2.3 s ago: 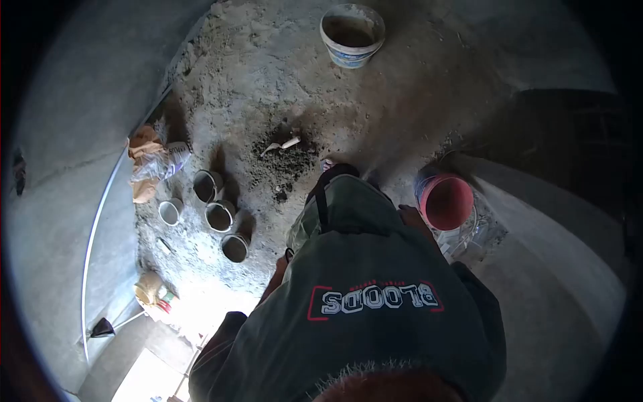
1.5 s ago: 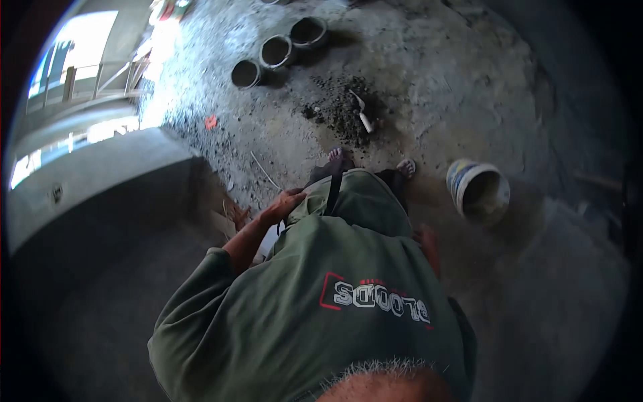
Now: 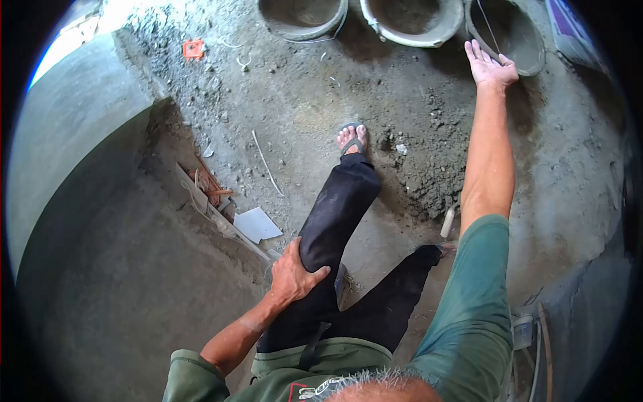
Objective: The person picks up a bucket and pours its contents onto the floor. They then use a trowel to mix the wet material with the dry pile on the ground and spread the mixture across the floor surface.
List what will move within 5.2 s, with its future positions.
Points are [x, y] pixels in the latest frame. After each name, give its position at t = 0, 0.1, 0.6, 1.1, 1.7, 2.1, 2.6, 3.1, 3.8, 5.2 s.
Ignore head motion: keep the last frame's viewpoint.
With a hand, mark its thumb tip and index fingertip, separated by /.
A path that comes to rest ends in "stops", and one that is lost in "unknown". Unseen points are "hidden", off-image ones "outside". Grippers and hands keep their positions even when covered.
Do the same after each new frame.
gray mortar bucket with wire handle: [505, 35] [505, 35] [512, 203] [470, 374] [462, 327] [461, 322] [464, 365] [437, 320] [427, 266] [372, 125]
left hand: [326, 269]/[299, 239] [327, 269]/[299, 239] [341, 286]/[320, 259] [362, 322]/[341, 300] [374, 356]/[342, 349] [385, 360]/[356, 355] [344, 333]/[318, 304] [278, 349]/[259, 315] [223, 275]/[206, 220] [224, 201]/[214, 148]
right hand: [498, 50]/[484, 46] [503, 51]/[490, 52] [512, 237]/[511, 229] [466, 380]/[469, 379] [481, 316]/[482, 315] [462, 323]/[462, 319] [445, 369]/[448, 366] [427, 336]/[437, 327] [431, 286]/[439, 283] [391, 163]/[404, 157]

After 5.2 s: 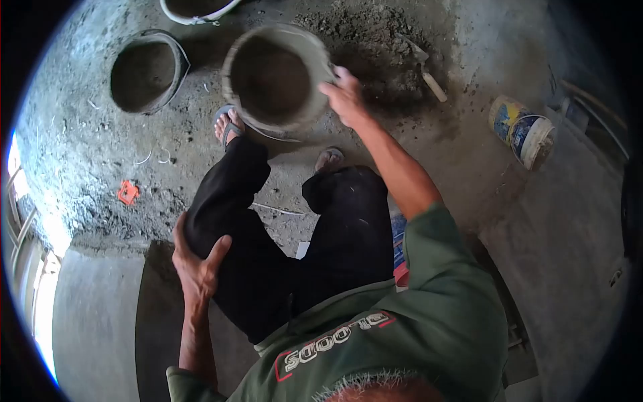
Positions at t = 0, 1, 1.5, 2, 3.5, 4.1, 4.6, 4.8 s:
gray mortar bucket with wire handle: [276, 78] [228, 59] stops
trowel with pale handle: [422, 66] [418, 62] [398, 119] [410, 86] [425, 76] [443, 106] [411, 88] [417, 62]
left hand: [228, 239]/[186, 212] [228, 217]/[179, 213] [228, 213]/[180, 211] [240, 200]/[188, 196] [230, 215]/[182, 213] [227, 218]/[182, 214] [231, 219]/[183, 218] [231, 219]/[182, 220]
right hand: [322, 85]/[326, 73] [425, 98]/[432, 92] [387, 127]/[389, 129] [407, 107]/[415, 107] [406, 106]/[412, 103] [425, 113]/[426, 116] [406, 100]/[415, 97] [411, 100]/[421, 98]

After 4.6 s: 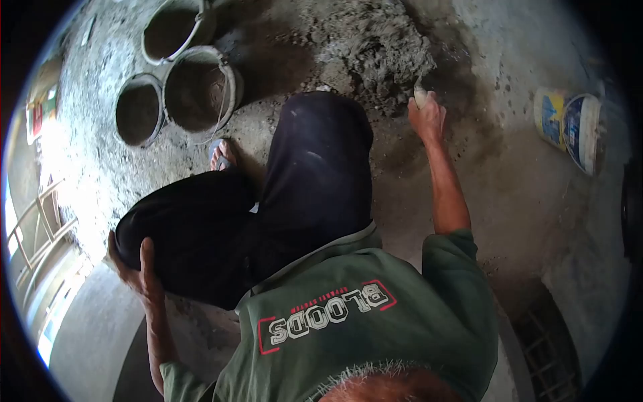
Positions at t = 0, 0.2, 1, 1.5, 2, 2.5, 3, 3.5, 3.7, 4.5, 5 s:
gray mortar bucket with wire handle: [201, 90] [201, 90] [201, 90] [201, 90] [201, 90] [201, 90] [201, 90] [202, 91] [201, 90] [287, 31] [320, 19]
trowel with pale handle: [418, 85] [409, 46] [377, 118] [402, 69] [387, 84] [401, 85] [400, 66] [370, 20] [367, 57] [441, 161] [410, 170]
left hand: [142, 240]/[112, 232] [145, 241]/[113, 234] [140, 248]/[113, 240] [142, 242]/[112, 234] [145, 249]/[112, 240] [119, 238]/[120, 224] [186, 137]/[197, 144] [199, 119]/[213, 122] [201, 122]/[210, 120] [242, 27]/[245, 4] [278, 1]/outside
right hand: [413, 100]/[425, 94] [414, 95]/[427, 89] [367, 134]/[372, 139] [398, 100]/[410, 99] [405, 109]/[406, 98] [421, 113]/[424, 102] [417, 94]/[416, 88] [399, 52]/[399, 45] [401, 84]/[398, 77] [425, 195]/[433, 197] [392, 200]/[394, 206]

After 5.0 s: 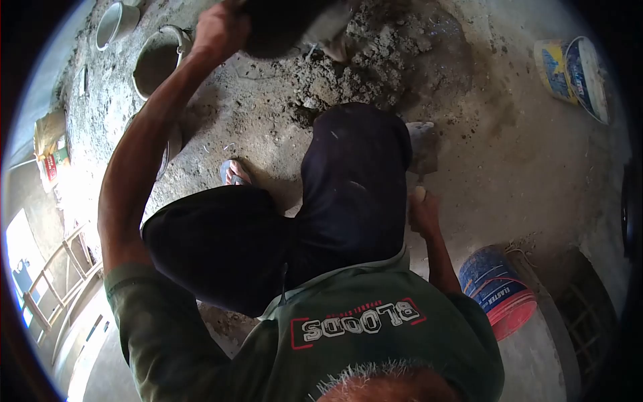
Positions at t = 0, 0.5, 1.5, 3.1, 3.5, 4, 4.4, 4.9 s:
gray mortar bucket with wire handle: [286, 22] [204, 77] outside [148, 201] stops
trowel with pale handle: [422, 156] [435, 126] [454, 74] hidden [338, 57] [317, 35] [344, 15] [346, 42]
left hand: [237, 17]/outside [176, 115]/[176, 108] outside [157, 217]/[169, 211] [120, 284]/[135, 257] [145, 279]/[129, 260] [147, 277]/[132, 258] [146, 272]/[132, 254]
right hand: [409, 192]/[413, 198] [392, 153]/[401, 153] [437, 97]/[441, 101] [415, 190]/[420, 189] [333, 71]/[346, 64] [338, 61]/[348, 48] [345, 60]/[357, 51] [372, 79]/[378, 71]

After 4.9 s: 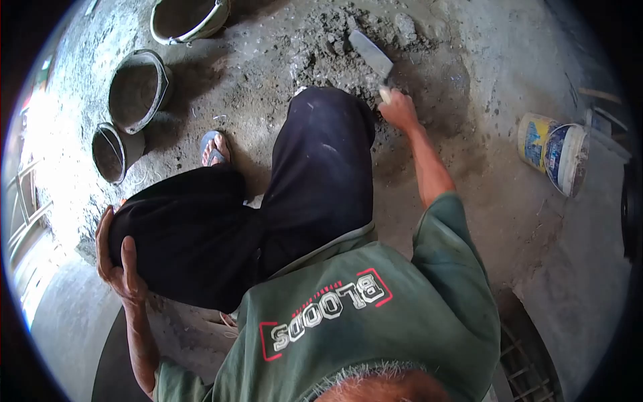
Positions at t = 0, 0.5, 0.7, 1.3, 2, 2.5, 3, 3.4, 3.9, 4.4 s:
trowel with pale handle: [376, 62] [381, 120] [382, 104] [467, 75] [395, 70] [390, 59] [383, 47] [421, 55] [358, 98] [345, 83]
left hand: [126, 238]/[109, 212] [120, 241]/[108, 212] [120, 232]/[110, 204] [110, 270]/[112, 247] [107, 262]/[110, 240] [106, 259]/[109, 237] [108, 256]/[110, 233] [108, 261]/[108, 237] [117, 262]/[113, 239] [121, 274]/[111, 253]
right hand: [385, 103]/[391, 98] [368, 131]/[371, 133] [370, 114]/[377, 115] [452, 88]/[453, 93] [410, 103]/[417, 92] [346, 125]/[354, 123] [377, 85]/[386, 78] [405, 97]/[412, 93] [356, 106]/[358, 114] [344, 100]/[350, 99]

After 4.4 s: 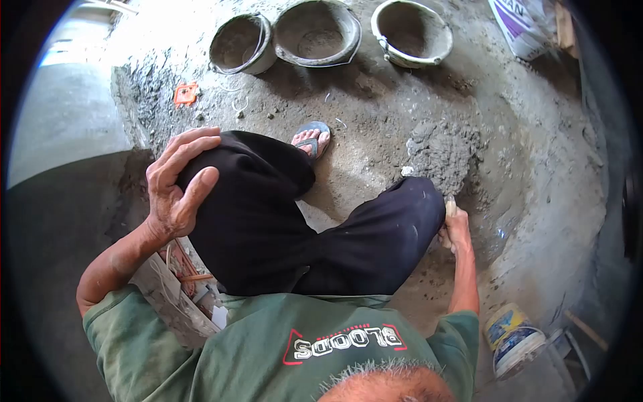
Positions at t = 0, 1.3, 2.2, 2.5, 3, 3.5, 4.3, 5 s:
trowel with pale handle: [450, 203] [505, 210] [490, 146] [469, 173] [446, 181] [460, 189] [443, 206] [407, 56]
left hand: [215, 173]/[215, 138] [190, 175]/[198, 147] [196, 184]/[200, 153] [202, 179]/[206, 151] [218, 165]/[224, 137] unknown
right hand: [439, 212]/[443, 214] [481, 215]/[483, 219] [485, 177]/[488, 173] [469, 202]/[474, 197] [444, 215]/[449, 211] [448, 222]/[457, 220] [430, 215]/[431, 217] [406, 96]/[413, 100]

